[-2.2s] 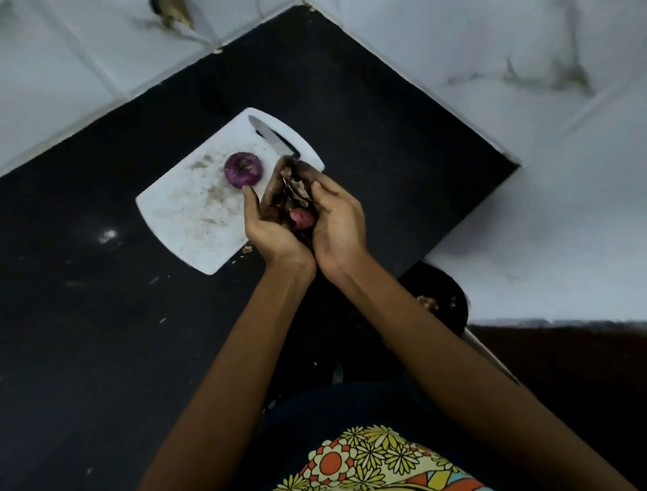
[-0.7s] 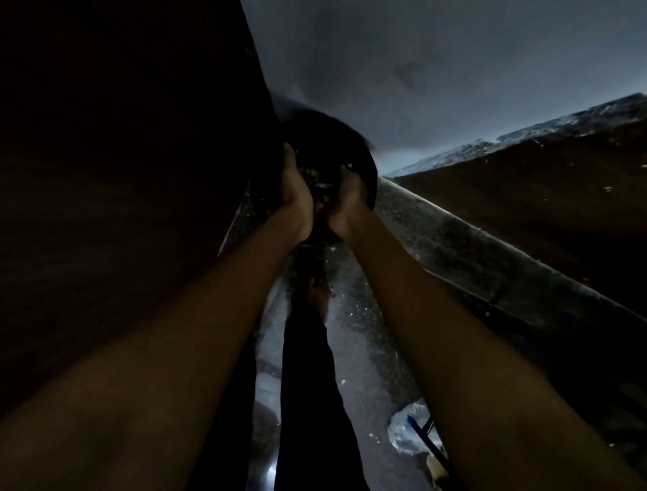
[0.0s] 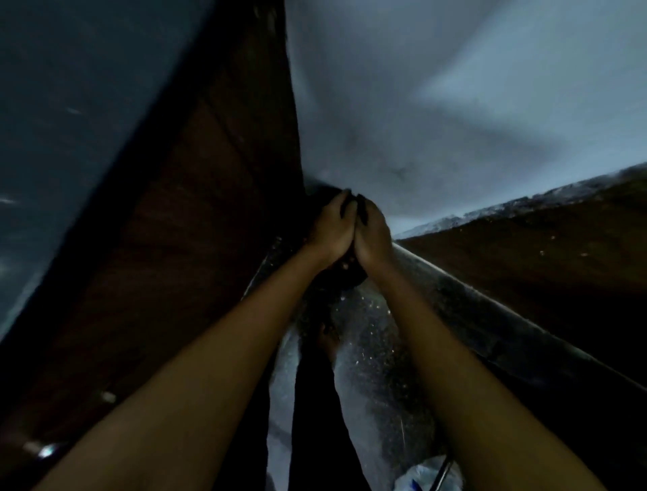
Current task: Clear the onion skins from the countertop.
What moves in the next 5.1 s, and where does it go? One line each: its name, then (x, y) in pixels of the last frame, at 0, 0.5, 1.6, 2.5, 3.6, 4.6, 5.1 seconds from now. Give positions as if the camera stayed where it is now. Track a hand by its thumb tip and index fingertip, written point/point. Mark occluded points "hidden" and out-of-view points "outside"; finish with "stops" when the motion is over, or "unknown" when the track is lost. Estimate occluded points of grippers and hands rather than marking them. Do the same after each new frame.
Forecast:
left hand: (350, 202)/(350, 192) outside outside outside outside outside outside
right hand: (355, 210)/(357, 197) (67, 69)/outside outside outside outside outside outside

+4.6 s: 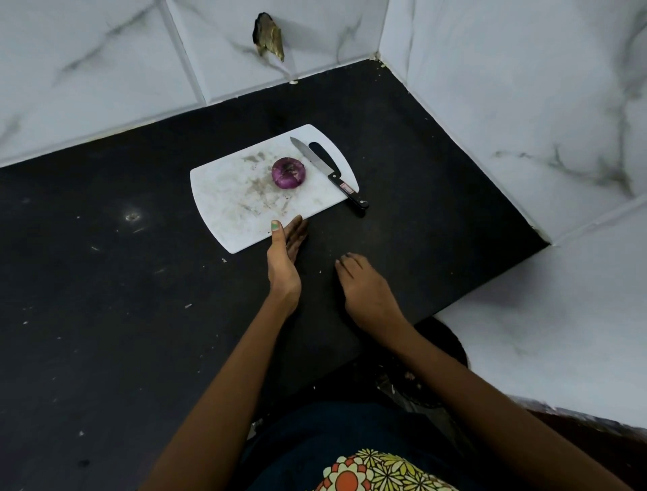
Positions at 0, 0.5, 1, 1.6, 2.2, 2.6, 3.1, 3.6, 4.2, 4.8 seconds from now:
small onion skin scraps: hidden hidden hidden (318, 262) (280, 251) (287, 255) (284, 261) (269, 258) (276, 258) (283, 257)
left hand: (275, 224)/(301, 219) (280, 225)/(310, 224) (281, 225)/(315, 227) (312, 244)/(332, 247) (278, 235)/(301, 217) (286, 237)/(309, 218) (283, 240)/(306, 222) (269, 239)/(291, 219) (274, 238)/(297, 219) (283, 236)/(306, 218)
right hand: (348, 281)/(341, 273) (341, 292)/(338, 256) (346, 286)/(345, 286) (326, 248)/(319, 243) (350, 265)/(348, 231) (365, 293)/(352, 274) (298, 296)/(318, 258) (312, 299)/(311, 283) (331, 326)/(329, 300) (334, 288)/(327, 288)

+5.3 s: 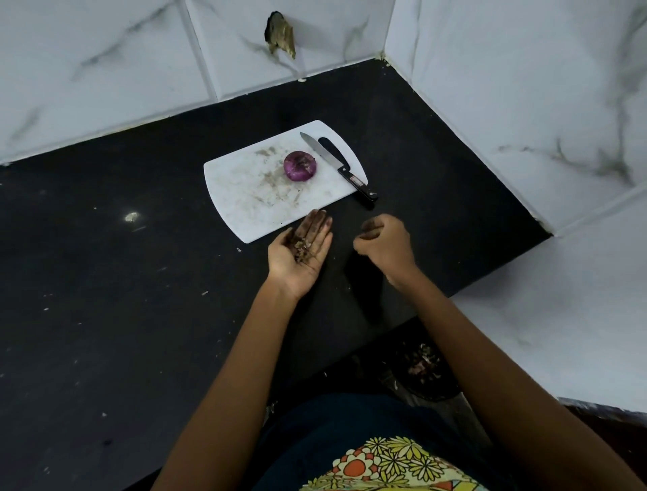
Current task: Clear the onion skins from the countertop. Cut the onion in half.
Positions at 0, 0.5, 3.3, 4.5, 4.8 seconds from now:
small onion skin scraps: (300, 248) (316, 252) hidden hidden hidden
left hand: (300, 230)/(323, 213) (312, 236)/(335, 226) (527, 337)/(535, 308) unknown
right hand: (356, 245)/(361, 230) (325, 239)/(323, 230) (534, 341)/(542, 320) (293, 198)/(283, 168) (315, 169)/(310, 150)

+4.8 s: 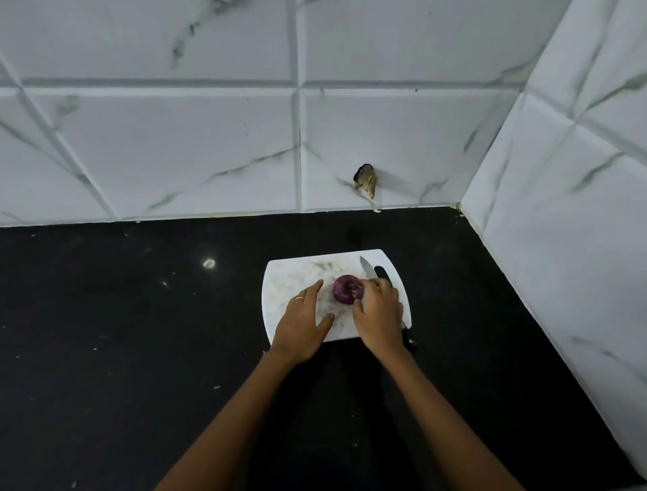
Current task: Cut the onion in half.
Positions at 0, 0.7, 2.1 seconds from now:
peeled red onion: (348, 290) (345, 289) (309, 293)
black-handled knife: (372, 275) (377, 282) (334, 300)
left hand: (332, 313)/(318, 278) (354, 295)/(334, 270) (319, 303)/(296, 271)
right hand: (359, 301)/(360, 281) (381, 291)/(379, 283) (335, 299)/(345, 278)

